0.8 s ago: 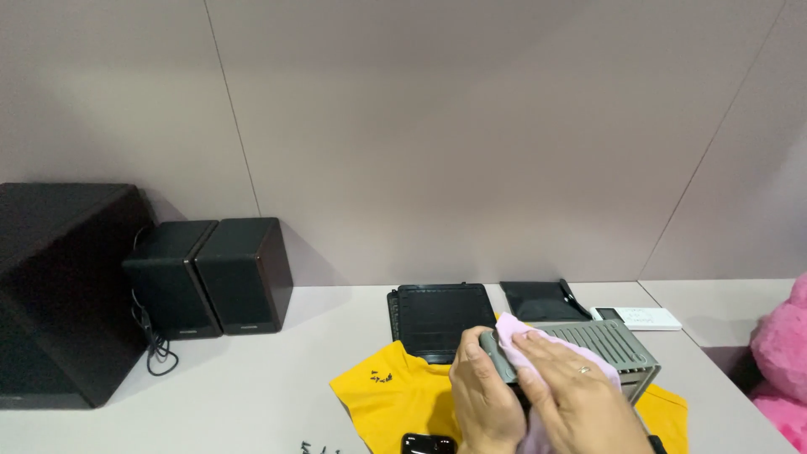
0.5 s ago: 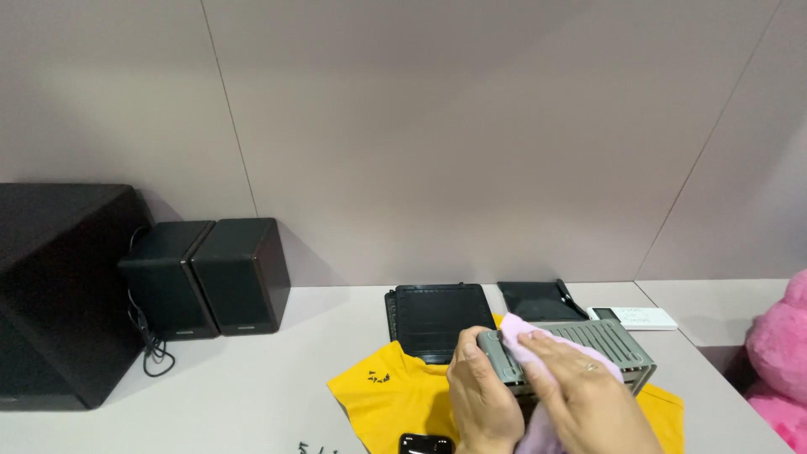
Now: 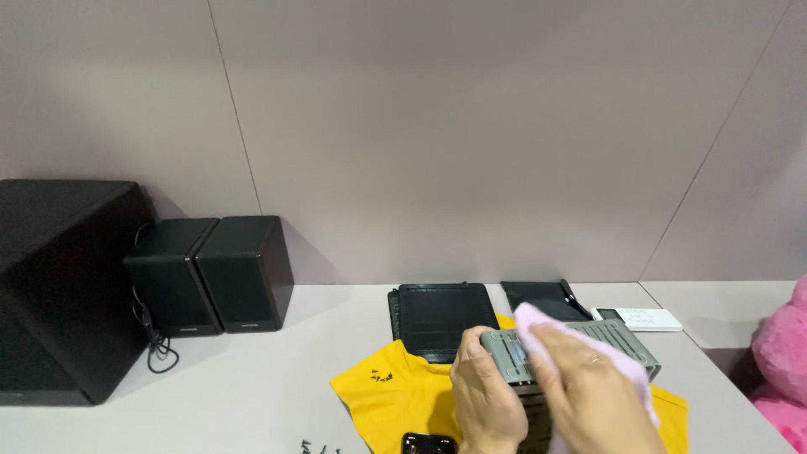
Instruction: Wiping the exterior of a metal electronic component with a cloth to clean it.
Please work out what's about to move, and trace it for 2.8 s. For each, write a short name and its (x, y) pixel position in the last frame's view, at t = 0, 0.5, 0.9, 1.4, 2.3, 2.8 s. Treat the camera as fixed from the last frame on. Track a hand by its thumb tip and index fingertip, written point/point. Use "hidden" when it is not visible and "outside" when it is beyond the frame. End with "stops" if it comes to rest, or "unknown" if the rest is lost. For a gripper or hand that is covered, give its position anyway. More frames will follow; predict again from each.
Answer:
light pink cleaning cloth: (580, 361) (601, 369) (562, 369) (597, 369) (600, 369) (596, 378)
right hand: (542, 345)/(533, 316) (561, 341)/(558, 312) (529, 357)/(521, 322) (563, 346)/(556, 316) (572, 336)/(570, 311) (566, 340)/(556, 311)

